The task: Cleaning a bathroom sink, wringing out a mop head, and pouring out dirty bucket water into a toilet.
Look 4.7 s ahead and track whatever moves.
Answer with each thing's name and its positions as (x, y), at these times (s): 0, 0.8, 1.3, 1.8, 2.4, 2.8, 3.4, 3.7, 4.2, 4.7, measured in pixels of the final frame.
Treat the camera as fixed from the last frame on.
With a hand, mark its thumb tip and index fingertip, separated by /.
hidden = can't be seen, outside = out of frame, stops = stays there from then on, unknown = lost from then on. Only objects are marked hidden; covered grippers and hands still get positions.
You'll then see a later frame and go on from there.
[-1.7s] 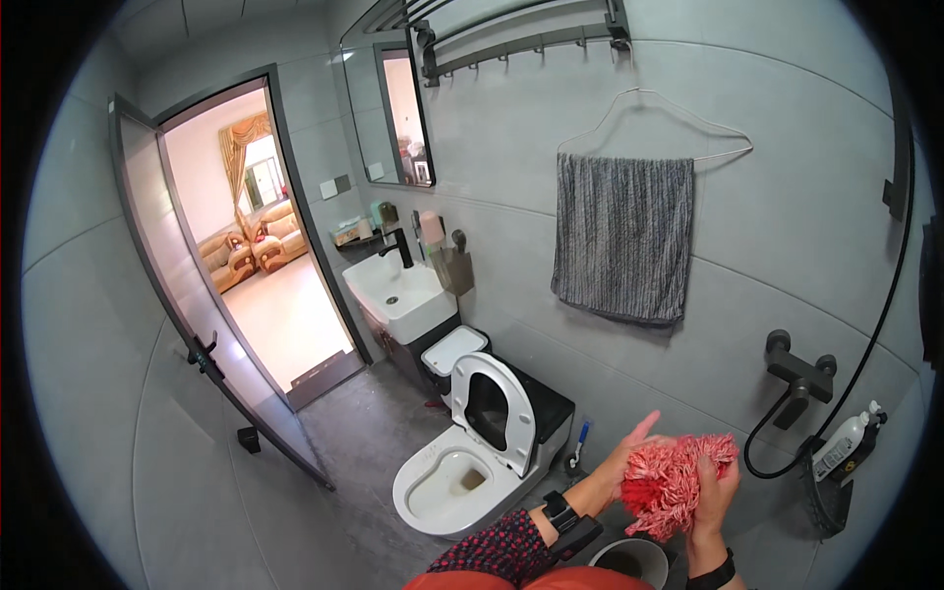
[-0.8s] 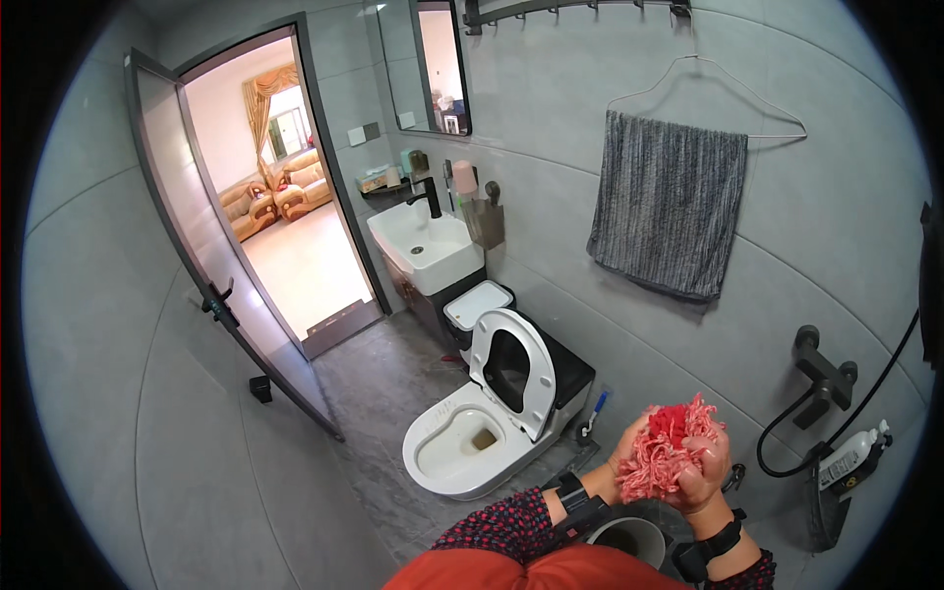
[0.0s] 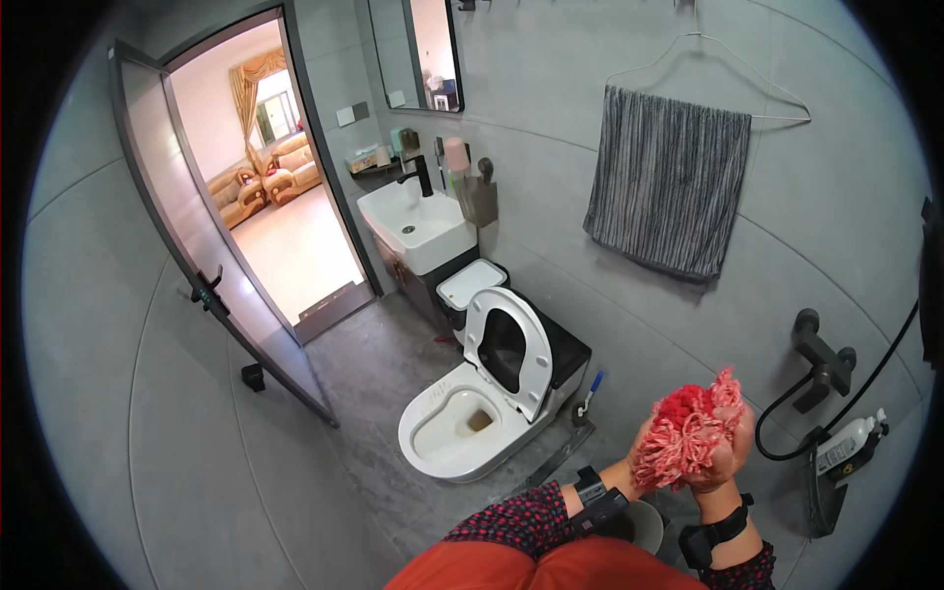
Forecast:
red and pink mop head: (687, 431) (689, 440) (711, 474) (703, 495) (642, 538) (623, 537) (559, 511) (545, 511) (550, 514) (550, 519)
left hand: (663, 411)/(694, 416) (674, 424)/(688, 411) (712, 488)/(727, 464) (671, 567)/(677, 558) (608, 588)/(610, 584) (596, 579)/(598, 577) (554, 514)/(555, 507) (538, 516)/(538, 510) (542, 516)/(544, 510) (534, 514)/(540, 509)
right hand: (674, 444)/(703, 432) (748, 414)/(711, 399) (740, 428)/(705, 421) (714, 469)/(703, 473) (651, 511)/(647, 519) (634, 520)/(638, 523) (583, 530)/(584, 528) (581, 522)/(587, 519) (584, 528)/(592, 523) (603, 569)/(610, 570)

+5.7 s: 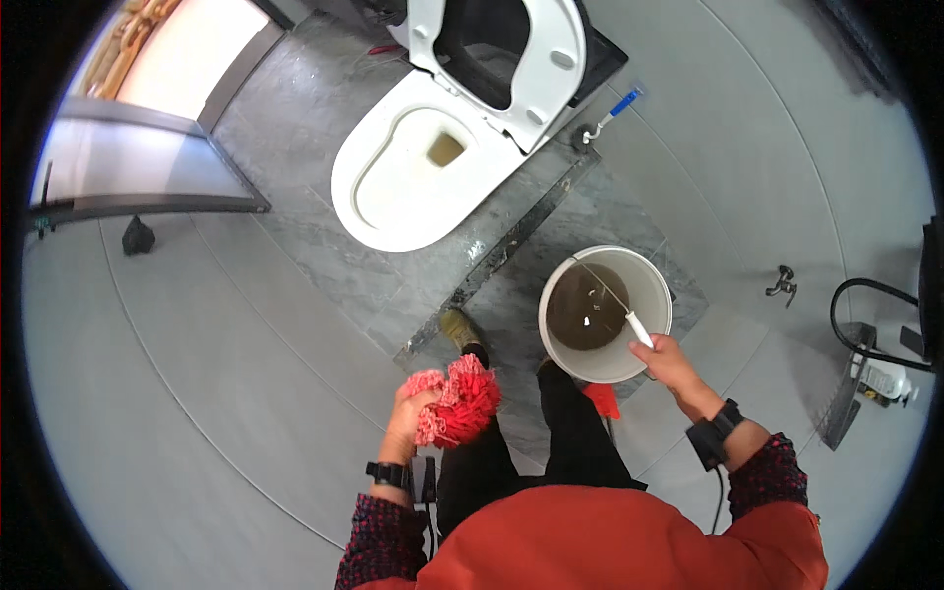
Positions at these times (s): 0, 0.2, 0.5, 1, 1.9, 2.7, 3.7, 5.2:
red and pink mop head: (457, 403) (460, 396) (479, 386) (482, 371) (465, 412) (444, 417) (432, 419) hidden
white plastic bucket with printed label: (603, 313) (589, 319) (563, 325) (527, 204) (431, 273) (423, 278) (417, 278) (343, 235)
left hand: (438, 392)/(443, 377) (452, 382)/(456, 359) (466, 368)/(476, 332) (465, 340)/(474, 324) (435, 390)/(440, 387) (416, 395)/(423, 388) (404, 397)/(414, 388) unknown
right hand: (632, 344)/(638, 358) (690, 375)/(695, 395) unknown

